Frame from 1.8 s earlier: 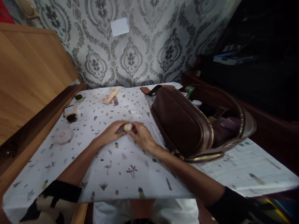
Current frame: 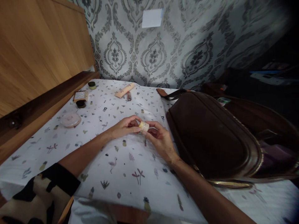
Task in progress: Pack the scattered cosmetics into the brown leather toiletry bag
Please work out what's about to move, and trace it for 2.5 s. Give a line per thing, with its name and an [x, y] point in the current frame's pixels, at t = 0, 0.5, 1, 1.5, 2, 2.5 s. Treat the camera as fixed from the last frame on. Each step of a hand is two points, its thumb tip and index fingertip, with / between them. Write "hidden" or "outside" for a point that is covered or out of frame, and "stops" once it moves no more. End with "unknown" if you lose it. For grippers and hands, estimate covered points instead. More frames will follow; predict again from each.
left hand: [142, 128]/[143, 124] [141, 121]/[136, 133] [143, 133]/[145, 122] [144, 132]/[144, 125] [145, 133]/[146, 125] [147, 132]/[145, 125]
right hand: [140, 132]/[144, 124] [143, 133]/[142, 126] [147, 124]/[143, 131] [146, 125]/[145, 133] [149, 123]/[145, 134] [145, 128]/[143, 130]

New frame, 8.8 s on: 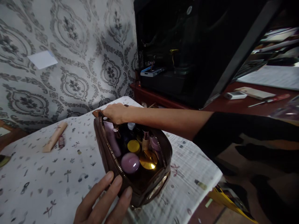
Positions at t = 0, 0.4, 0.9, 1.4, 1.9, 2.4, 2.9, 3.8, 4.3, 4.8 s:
pink lip gloss tube: [61, 142] [61, 142] [61, 142] [61, 142] [64, 142] [68, 141] [73, 146] [77, 178] [76, 180] [57, 192]
left hand: [115, 198]/[131, 190] [115, 196]/[130, 190] [115, 204]/[132, 189] [95, 192]/[99, 174] [56, 145]/[56, 144] [65, 143]/[64, 140] [72, 148]/[76, 145] [71, 188]/[79, 176] [70, 189]/[73, 185] [48, 194]/[58, 186]
right hand: [110, 120]/[105, 118] [110, 118]/[108, 117] [112, 112]/[117, 115] outside outside [56, 210]/[63, 218] [76, 174]/[75, 172] [89, 157]/[88, 153] [85, 162]/[82, 164] [57, 190]/[68, 191]

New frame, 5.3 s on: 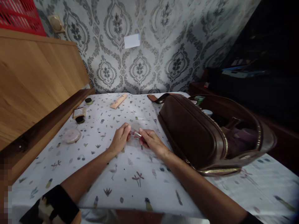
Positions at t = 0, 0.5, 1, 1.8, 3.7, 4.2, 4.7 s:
pink lip gloss tube: [135, 133] [134, 132] [132, 129] [137, 130] hidden hidden [204, 121]
left hand: [131, 124]/[129, 134] [130, 124]/[132, 126] [134, 128]/[130, 129] [138, 135]/[136, 133] [138, 129]/[132, 123] unknown
right hand: [138, 127]/[141, 143] [133, 136]/[133, 136] [136, 134]/[134, 139] [142, 125]/[141, 127] [134, 140]/[132, 130] unknown

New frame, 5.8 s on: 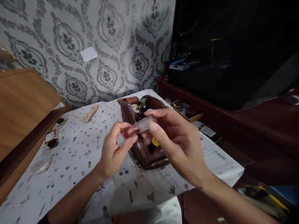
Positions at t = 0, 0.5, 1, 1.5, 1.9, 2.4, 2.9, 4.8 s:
pink lip gloss tube: [140, 127] [118, 137] [142, 118] hidden hidden hidden hidden hidden
left hand: [136, 135]/[132, 131] [100, 135]/[117, 151] [125, 147]/[137, 138] [124, 148]/[138, 137] [124, 150]/[136, 138] [124, 150]/[136, 137] [117, 144]/[120, 131] [67, 135]/[68, 134]
right hand: [147, 121]/[145, 116] [122, 137]/[123, 126] [144, 113]/[146, 110] [139, 121]/[134, 120] [139, 126]/[132, 126] [138, 120]/[136, 125] [109, 155]/[119, 166] unknown

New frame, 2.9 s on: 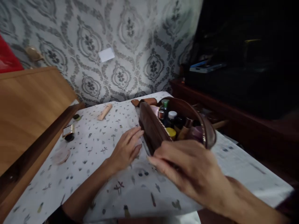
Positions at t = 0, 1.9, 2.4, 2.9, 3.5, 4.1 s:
small amber jar with black lid: [70, 137] [70, 137] [70, 137] [70, 137] [84, 140] [96, 143]
left hand: [139, 144]/[144, 131] [82, 131]/[83, 130] [83, 132]/[83, 128] [74, 129]/[80, 126] [92, 133]/[94, 131] [99, 146]/[98, 135]

